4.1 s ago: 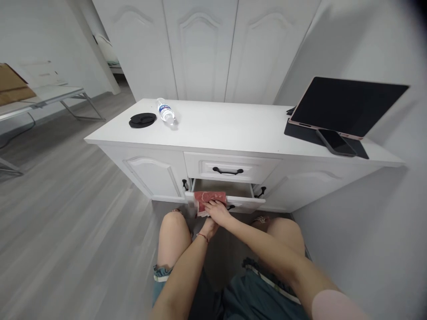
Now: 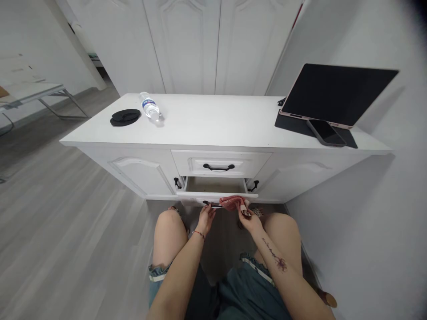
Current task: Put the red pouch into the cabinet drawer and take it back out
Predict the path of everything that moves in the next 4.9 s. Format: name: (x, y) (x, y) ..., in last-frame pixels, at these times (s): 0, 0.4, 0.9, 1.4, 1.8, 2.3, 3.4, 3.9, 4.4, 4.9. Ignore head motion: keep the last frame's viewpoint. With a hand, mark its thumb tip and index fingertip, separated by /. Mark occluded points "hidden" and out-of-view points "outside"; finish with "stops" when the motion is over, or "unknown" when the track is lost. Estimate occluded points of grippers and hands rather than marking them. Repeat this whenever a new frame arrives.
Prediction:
red cloth pouch with white lettering: (234, 204) (241, 204) (247, 212) (238, 211) (236, 211) (226, 225) (222, 242) (226, 219) (218, 211) (221, 209)
white drawer with black handle: (216, 194) (216, 194) (217, 191) (217, 185) stops
left hand: (211, 204)/(209, 206) (214, 203)/(210, 207) (215, 200)/(211, 203) (214, 189)/(211, 192) (213, 186)/(211, 188) (221, 203)/(228, 213) (208, 233)/(219, 232) (213, 213)/(215, 209) (208, 203)/(206, 202) (209, 202)/(211, 203)
right hand: (245, 210)/(243, 201) (255, 208)/(253, 199) (256, 214)/(257, 209) (248, 211)/(251, 210) (242, 210)/(245, 209) (261, 227)/(254, 223) (235, 233)/(236, 221) (237, 215)/(233, 202) (236, 201)/(233, 199) (237, 200)/(233, 198)

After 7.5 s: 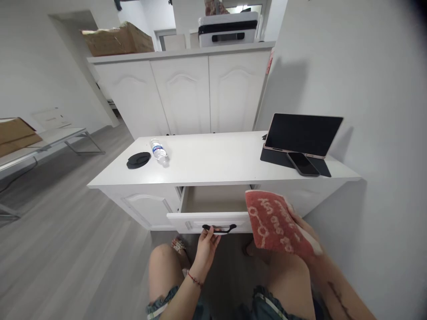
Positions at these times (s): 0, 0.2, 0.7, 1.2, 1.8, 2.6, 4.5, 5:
red cloth pouch with white lettering: (279, 223) (258, 206) (208, 205) (206, 200) (204, 196) (226, 192) hidden (204, 215)
white drawer with black handle: (218, 216) (219, 221) (221, 233) stops
left hand: (213, 227)/(211, 230) (213, 236)/(211, 238) (213, 252)/(212, 255) stops
right hand: (281, 210)/(273, 207) (259, 191)/(255, 194) (207, 205)/(208, 205) unknown

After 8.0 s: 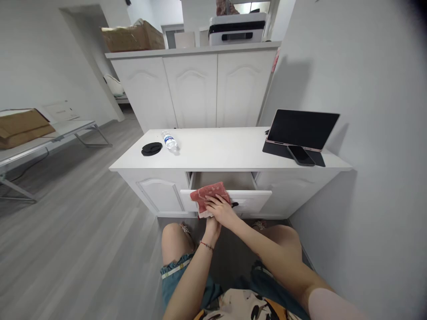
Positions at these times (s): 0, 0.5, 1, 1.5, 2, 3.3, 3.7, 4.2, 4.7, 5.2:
red cloth pouch with white lettering: (211, 198) (235, 200) (253, 203) (246, 211) (226, 214) (221, 203) (244, 203) (251, 208) (237, 242) (233, 246)
white drawer with black handle: hidden (223, 193) (223, 195) (224, 194) (224, 195) (223, 192) (222, 195) (222, 193) (221, 186) (221, 182)
right hand: (209, 210)/(205, 209) (236, 211)/(226, 207) (249, 213)/(245, 204) (241, 212)/(245, 207) (220, 213)/(221, 212) (237, 206)/(233, 198) (257, 209)/(255, 200) (262, 215)/(263, 207) (240, 236)/(239, 235) (237, 245)/(234, 241)

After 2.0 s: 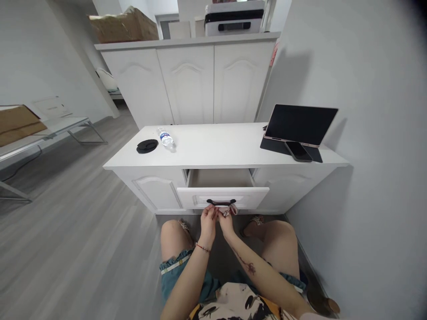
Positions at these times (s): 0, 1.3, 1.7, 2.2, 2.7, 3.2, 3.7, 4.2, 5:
red cloth pouch with white lettering: (224, 211) (219, 201) (241, 200) (248, 204) (235, 238) stops
white drawer with black handle: (222, 192) (221, 189) (220, 192) (220, 190) (219, 183) (218, 179) stops
left hand: (214, 208)/(211, 208) (211, 207)/(211, 206) (217, 202)/(215, 205) (219, 198)/(215, 202) (219, 186)/(215, 190) (219, 179)/(214, 185) (220, 192)/(216, 195) (217, 199)/(214, 200) (217, 202)/(215, 206)
right hand: (218, 210)/(218, 209) (235, 203)/(230, 195) (255, 205)/(253, 197) (260, 211)/(260, 204) (238, 232)/(237, 231) (234, 241)/(232, 237) unknown

